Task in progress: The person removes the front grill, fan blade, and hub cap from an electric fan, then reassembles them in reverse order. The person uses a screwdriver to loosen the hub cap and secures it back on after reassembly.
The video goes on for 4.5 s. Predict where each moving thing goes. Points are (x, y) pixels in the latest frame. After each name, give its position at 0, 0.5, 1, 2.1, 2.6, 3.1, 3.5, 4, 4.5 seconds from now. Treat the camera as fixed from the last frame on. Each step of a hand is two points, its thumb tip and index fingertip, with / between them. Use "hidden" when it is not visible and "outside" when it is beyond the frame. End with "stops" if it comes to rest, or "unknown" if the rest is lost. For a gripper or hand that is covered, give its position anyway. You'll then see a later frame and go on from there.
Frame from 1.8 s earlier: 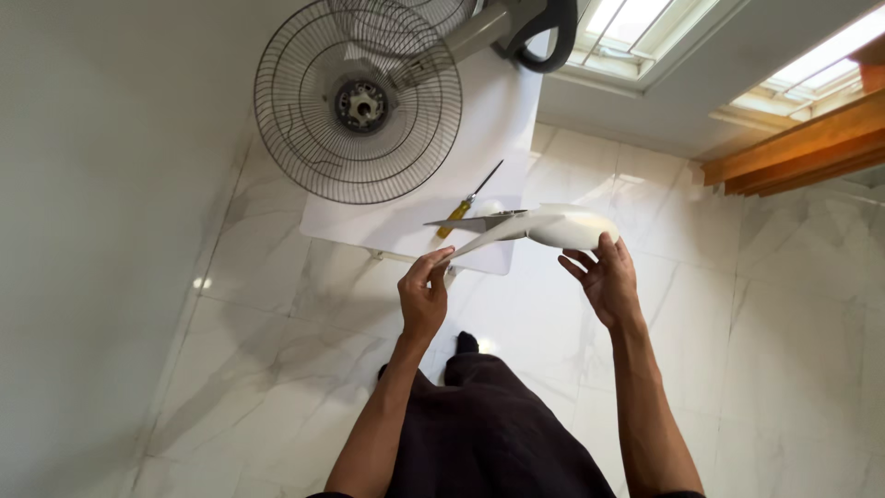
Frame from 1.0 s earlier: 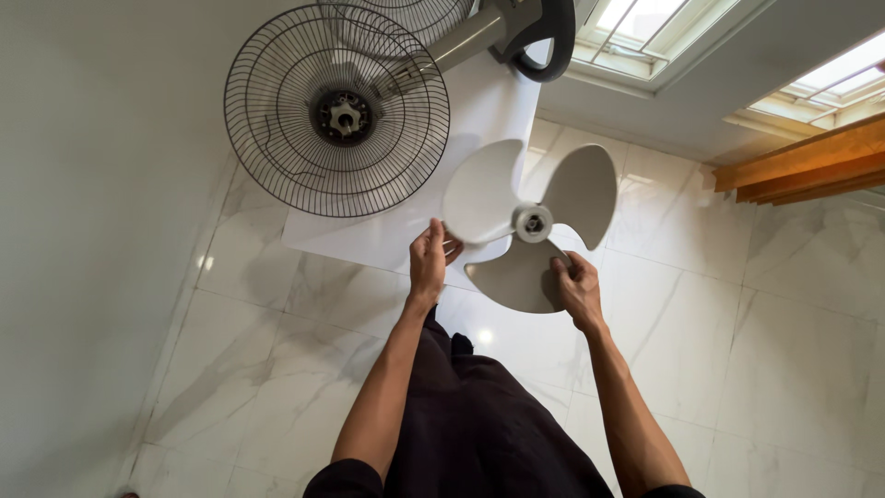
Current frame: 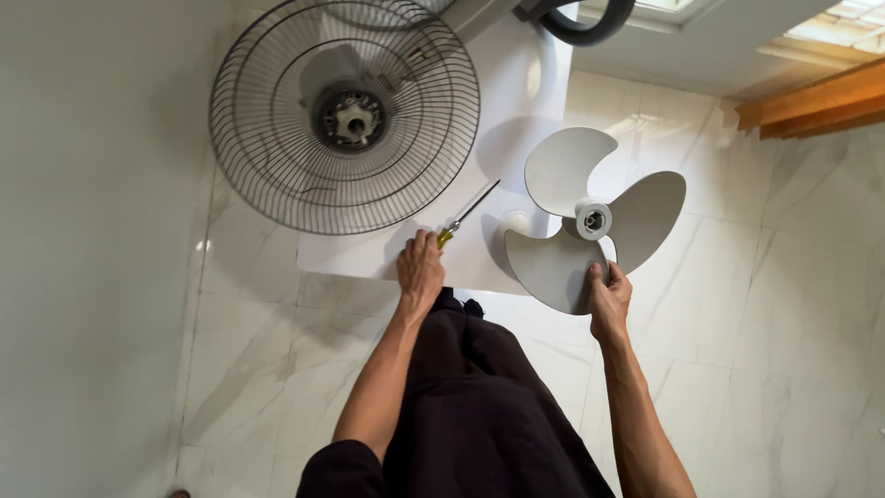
grey three-blade fan propeller: (593, 220) (556, 226) (539, 244) (572, 249) (633, 243) (619, 223) (603, 236) (585, 192) (545, 145)
yellow-handled screwdriver: (456, 224) (406, 253) (402, 253) (401, 252) (408, 254) stops
left hand: (441, 249)/(436, 239) (381, 265)/(382, 248) (375, 259)/(380, 242) (418, 267)/(412, 241) (524, 254)/(518, 213) (508, 267)/(502, 238) (505, 280)/(492, 245) (493, 257)/(477, 227) (484, 226)/(462, 197)
right hand: (593, 264)/(591, 258) (562, 271)/(559, 265) (544, 288)/(542, 281) (569, 293)/(569, 286) (630, 286)/(627, 281) (625, 265)/(620, 260) (609, 277)/(606, 271) (595, 234)/(589, 227) (561, 182)/(555, 182)

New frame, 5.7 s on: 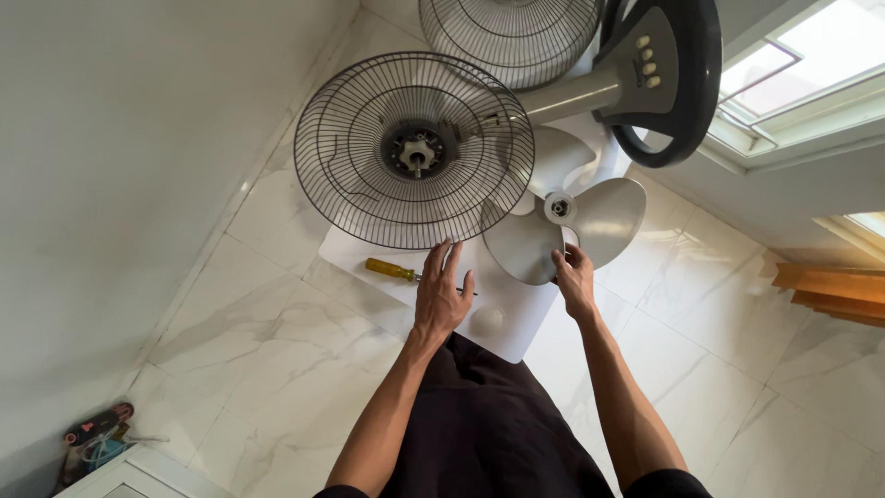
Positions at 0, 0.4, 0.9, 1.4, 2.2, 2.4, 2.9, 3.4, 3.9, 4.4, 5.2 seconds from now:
electric fan body with rear wire grill: (455, 136) (455, 136) (418, 132) stops
left hand: (472, 274)/(456, 242) (414, 250)/(398, 224) (306, 207)/(268, 183) (298, 212)/(271, 177) (300, 211)/(275, 177) (301, 213)/(278, 178) (300, 211)/(275, 177) (306, 214)/(281, 178) (306, 215)/(281, 178) (307, 215)/(286, 182) (310, 215)/(293, 182)
right hand: (554, 248)/(559, 243) (557, 241)/(573, 233) (405, 191)/(415, 200) (393, 176)/(399, 188) (393, 175)/(402, 184) (393, 178)/(403, 184) (389, 179)/(401, 178) (390, 177)/(400, 186) (385, 178)/(402, 182) (389, 185)/(400, 184) (394, 182)/(405, 188)

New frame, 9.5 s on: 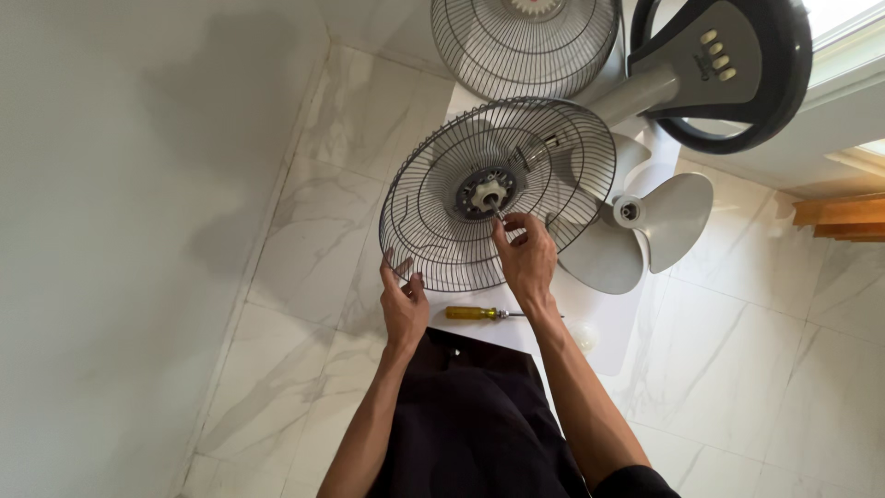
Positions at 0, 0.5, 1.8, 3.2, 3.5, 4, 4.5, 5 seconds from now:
electric fan body with rear wire grill: (517, 165) (518, 166) (519, 166) (546, 161) stops
left hand: (414, 276)/(391, 251) (412, 278)/(392, 254) (410, 277)/(389, 252) (438, 316)/(405, 295) (481, 359)/(462, 334) (520, 393)/(501, 365) (525, 364)/(507, 333) (571, 319)/(555, 293)
right hand: (494, 225)/(508, 222) (495, 222)/(503, 223) (496, 224)/(502, 225) (550, 300)/(567, 280) (590, 342)/(605, 322) (602, 369)/(618, 348) (622, 337)/(633, 321) (686, 279)/(695, 269)

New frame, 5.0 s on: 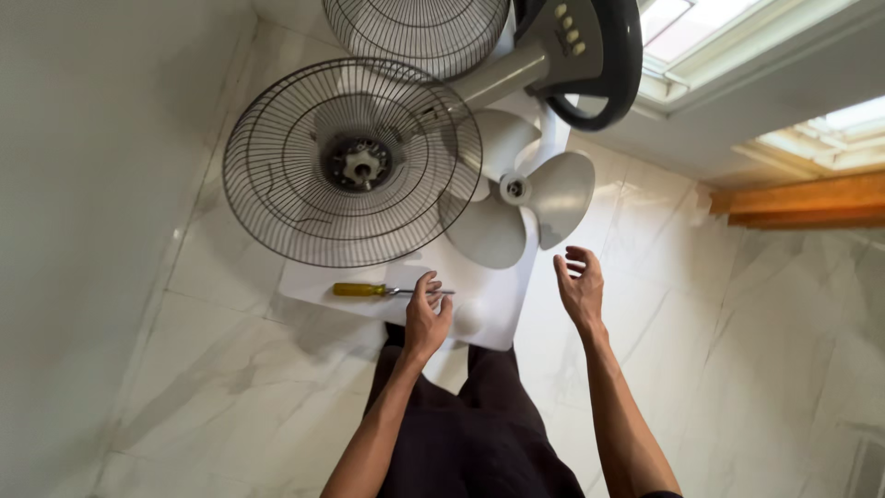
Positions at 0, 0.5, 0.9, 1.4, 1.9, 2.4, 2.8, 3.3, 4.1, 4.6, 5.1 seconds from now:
grey three-blade fan propeller: (514, 190) (518, 187) (525, 193) (562, 237) (542, 309) (542, 412) (561, 420) (536, 420) (448, 356) (453, 276) (462, 249)
left hand: (448, 297)/(435, 272) (472, 261)/(454, 253) (481, 262)/(464, 250) (495, 285)/(485, 270) (460, 346)/(462, 323) (449, 442)/(477, 436) (457, 455)/(463, 420) (436, 447)/(432, 411) (351, 379)/(350, 344) (359, 309)/(353, 279) (367, 274)/(370, 257)
right hand: (556, 258)/(569, 250) (587, 190)/(589, 180) (592, 192)/(587, 188) (624, 255)/(621, 249) (641, 335)/(619, 319) (633, 411)/(625, 383) (638, 436)/(644, 413) (604, 413)/(608, 394) (535, 363)/(536, 348) (530, 282)/(533, 273) (532, 243)/(539, 220)

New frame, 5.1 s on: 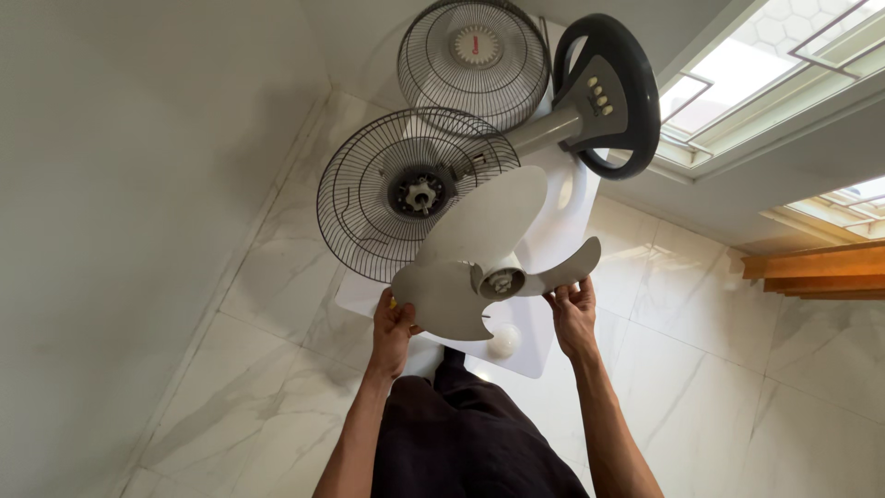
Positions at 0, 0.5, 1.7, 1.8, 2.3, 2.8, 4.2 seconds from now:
grey three-blade fan propeller: (498, 281) (482, 274) (481, 338) (481, 335) (462, 349) (453, 351) (442, 341)
left hand: (411, 300)/(414, 287) (391, 312)/(397, 290) (390, 382)/(390, 358) (389, 383)/(392, 359) (367, 409)/(392, 384) (366, 376)/(377, 376) (360, 375)/(376, 375)
right hand: (559, 281)/(565, 261) (558, 310)/(560, 299) (562, 365)/(561, 352) (564, 371)/(563, 359) (568, 397)/(562, 374) (538, 381)/(542, 362) (533, 378)/(530, 371)

